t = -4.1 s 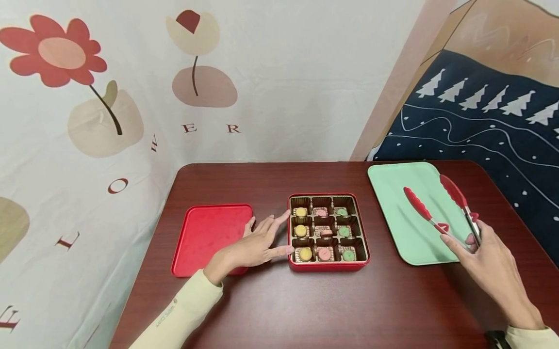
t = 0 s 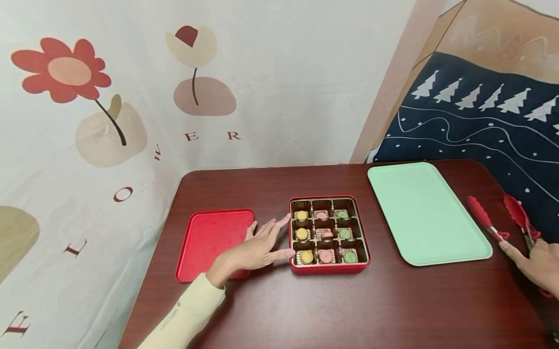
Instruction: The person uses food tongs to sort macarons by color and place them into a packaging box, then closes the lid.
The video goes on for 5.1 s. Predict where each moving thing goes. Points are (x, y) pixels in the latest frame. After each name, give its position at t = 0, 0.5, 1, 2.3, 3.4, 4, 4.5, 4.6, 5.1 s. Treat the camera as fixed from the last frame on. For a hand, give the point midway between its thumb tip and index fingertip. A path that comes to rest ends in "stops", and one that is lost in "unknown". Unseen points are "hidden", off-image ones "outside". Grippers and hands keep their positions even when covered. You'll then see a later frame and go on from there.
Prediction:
red square box lid: (217, 245) (217, 245) (217, 245) (217, 245) (217, 245) (217, 245) (227, 248) (229, 247) (234, 240)
left hand: (284, 233) (284, 233) (282, 233) (241, 237) (208, 240) (196, 242) (189, 244) (189, 244) (193, 236)

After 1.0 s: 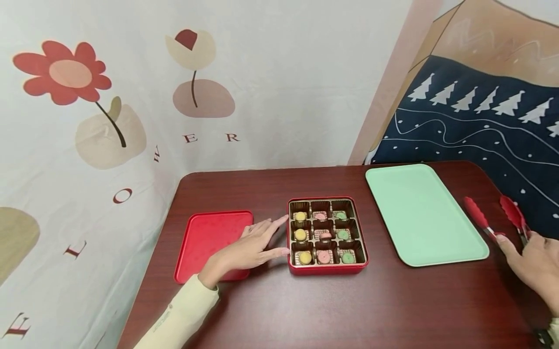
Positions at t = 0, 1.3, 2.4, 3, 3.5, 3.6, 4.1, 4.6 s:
red square box lid: (215, 246) (215, 246) (215, 246) (215, 246) (226, 249) (227, 248) (232, 241) (234, 223)
left hand: (280, 234) (240, 238) (207, 242) (195, 244) (188, 246) (188, 246) (192, 237) (192, 220)
right hand: (517, 233) (442, 227) (390, 221) (380, 221) (373, 222) (372, 222) (362, 223) (359, 224)

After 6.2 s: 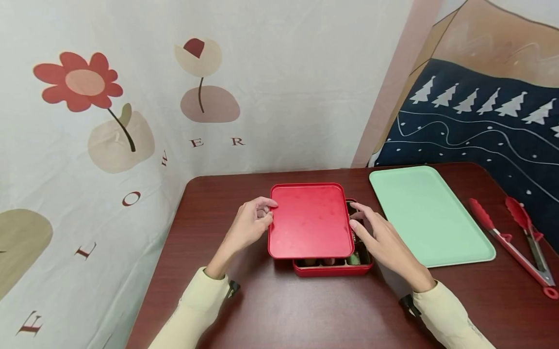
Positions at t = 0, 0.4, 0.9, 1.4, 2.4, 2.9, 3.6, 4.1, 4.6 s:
red square box lid: (310, 220) (319, 219) (323, 214) (325, 211) (331, 199) (332, 202) (330, 207) (333, 217) (333, 228)
left hand: (268, 212) (276, 211) (279, 201) (281, 204) (285, 200) (279, 198) (284, 203) (292, 216) (293, 230)
right hand: (343, 213) (345, 212) (353, 213) (357, 205) (361, 204) (361, 202) (364, 204) (358, 219) (358, 231)

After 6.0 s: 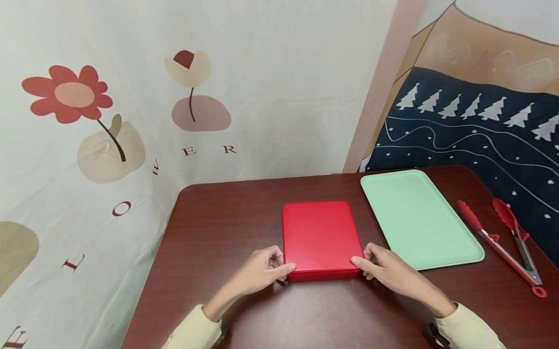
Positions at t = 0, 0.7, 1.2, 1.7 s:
left hand: (281, 269) (279, 254) (280, 240) (279, 216)
right hand: (352, 263) (351, 253) (344, 237) (341, 211)

